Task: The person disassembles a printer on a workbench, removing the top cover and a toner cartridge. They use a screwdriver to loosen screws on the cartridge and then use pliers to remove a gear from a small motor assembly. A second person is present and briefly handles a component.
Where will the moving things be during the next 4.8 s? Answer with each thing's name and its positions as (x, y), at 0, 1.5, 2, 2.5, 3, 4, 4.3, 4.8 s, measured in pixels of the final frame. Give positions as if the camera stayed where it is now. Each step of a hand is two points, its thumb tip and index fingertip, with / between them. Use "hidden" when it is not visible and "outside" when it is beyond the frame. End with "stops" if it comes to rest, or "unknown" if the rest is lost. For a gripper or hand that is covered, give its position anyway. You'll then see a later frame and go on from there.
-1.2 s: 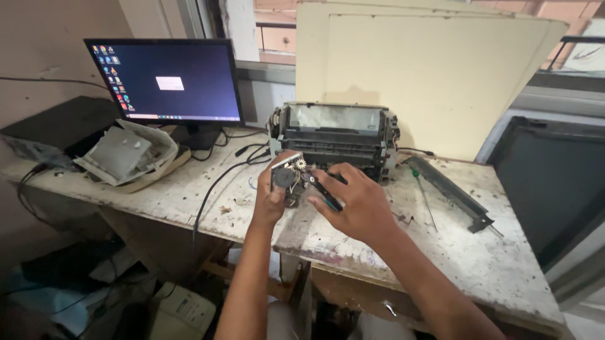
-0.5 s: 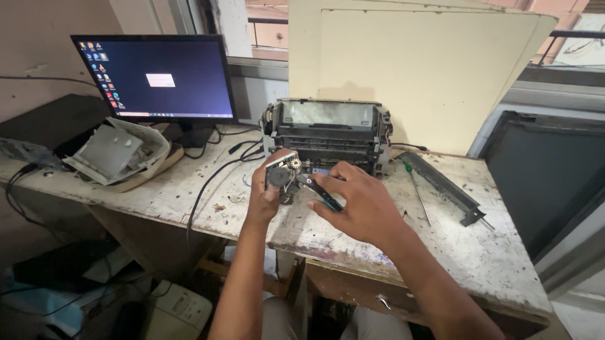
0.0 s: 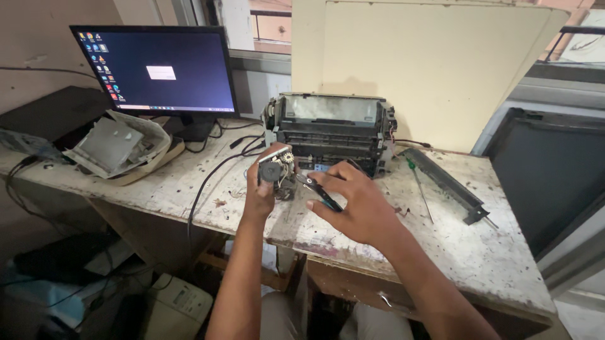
small motor and gear assembly: (277, 169) (277, 164) (286, 172) (284, 174) (287, 176) (286, 181) (287, 181) (289, 186)
black and teal pliers: (320, 189) (317, 198) (317, 193) (315, 195) (318, 196) (318, 202) (319, 202) (322, 205)
left hand: (269, 177)/(287, 149) (269, 176)/(290, 148) (276, 183)/(297, 157) (276, 185)/(297, 159) (276, 189)/(299, 160) (277, 192)/(298, 163) (279, 192)/(299, 163) (282, 194)/(302, 166)
right hand: (310, 206)/(308, 178) (308, 215)/(314, 188) (307, 208)/(315, 182) (308, 211)/(314, 185) (308, 215)/(314, 188) (307, 223)/(314, 191) (310, 226)/(316, 196) (310, 228)/(317, 199)

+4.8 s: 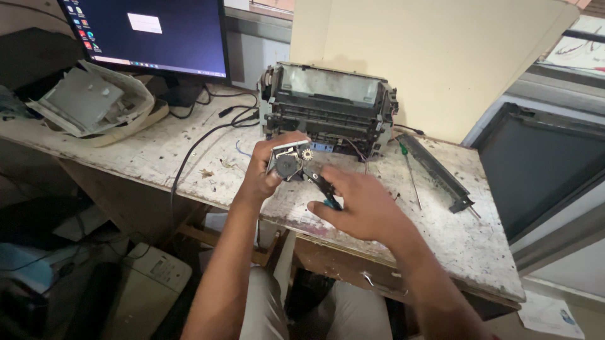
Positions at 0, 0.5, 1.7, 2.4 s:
small motor and gear assembly: (290, 162) (295, 162) (268, 145) (274, 141)
black and teal pliers: (323, 185) (327, 186) (340, 192) (312, 179)
left hand: (283, 171)/(304, 143) (285, 165)/(304, 143) (261, 154)/(282, 124) (266, 151)/(288, 122)
right hand: (310, 208)/(319, 179) (316, 205)/(325, 189) (332, 195)/(338, 180) (307, 187)/(310, 180)

